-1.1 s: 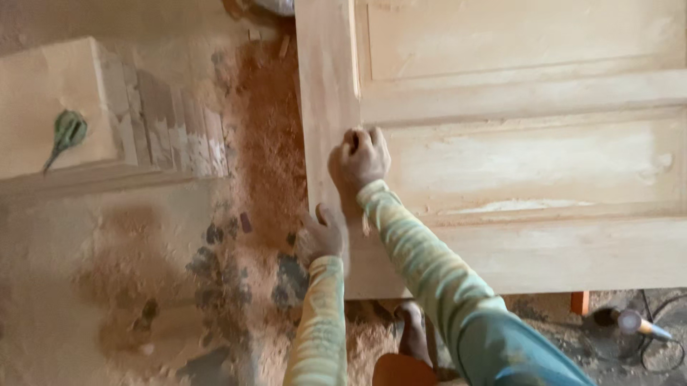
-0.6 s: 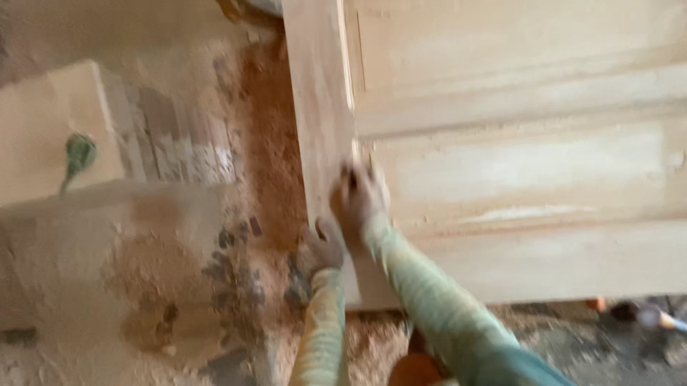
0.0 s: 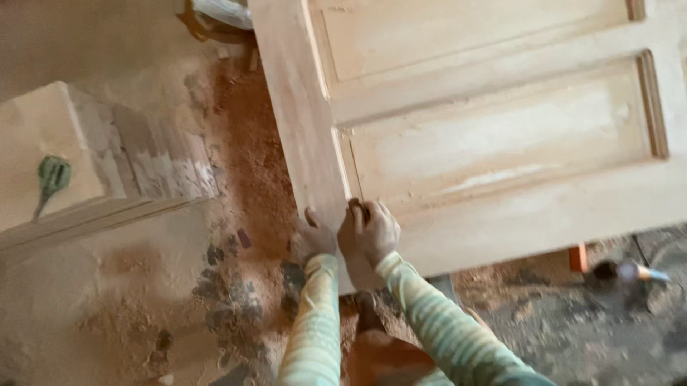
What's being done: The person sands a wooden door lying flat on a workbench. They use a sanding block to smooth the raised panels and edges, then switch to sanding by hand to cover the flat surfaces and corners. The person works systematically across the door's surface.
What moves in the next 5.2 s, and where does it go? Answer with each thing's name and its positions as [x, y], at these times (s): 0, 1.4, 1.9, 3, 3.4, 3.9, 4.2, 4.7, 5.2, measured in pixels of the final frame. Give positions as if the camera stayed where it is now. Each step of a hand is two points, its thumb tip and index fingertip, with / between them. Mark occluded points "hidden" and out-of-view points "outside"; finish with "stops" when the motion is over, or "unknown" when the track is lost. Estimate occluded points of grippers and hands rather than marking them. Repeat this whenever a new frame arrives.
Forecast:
small dark sanding block: [359, 209] [352, 148] [343, 138] [360, 188] [361, 227] [364, 232] [359, 217] [352, 190] [320, 58]
left hand: [309, 205]/[297, 213] [313, 207]/[300, 218] [311, 212]/[293, 218] [308, 210]/[295, 218] [309, 206]/[296, 210] [313, 205]/[294, 206] [324, 197]/[303, 192] [266, 121]/[248, 120] [280, 26]/[238, 0]
right hand: [357, 205]/[361, 205] [349, 141]/[351, 143] [344, 144]/[344, 144] [363, 198]/[364, 198] [355, 225]/[358, 226] [360, 231]/[369, 224] [356, 215]/[359, 213] [350, 183]/[357, 182] [321, 60]/[323, 61]

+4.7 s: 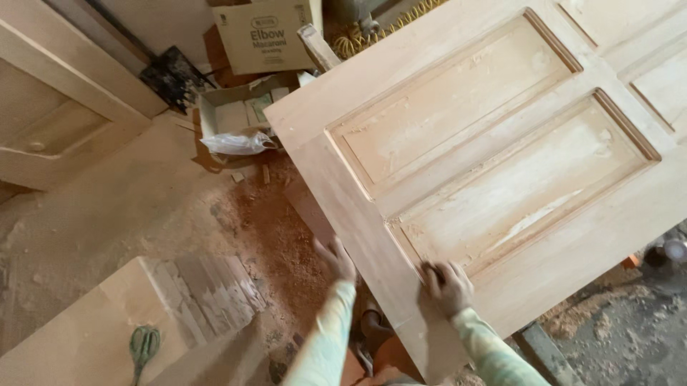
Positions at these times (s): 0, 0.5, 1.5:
small dark sanding block: [430, 271] [363, 176] [342, 145]
left hand: [335, 236]/[313, 239] [321, 162]/[286, 155] [321, 161]/[288, 156]
right hand: [427, 265]/[430, 263] [365, 177]/[366, 177] [339, 139]/[339, 141]

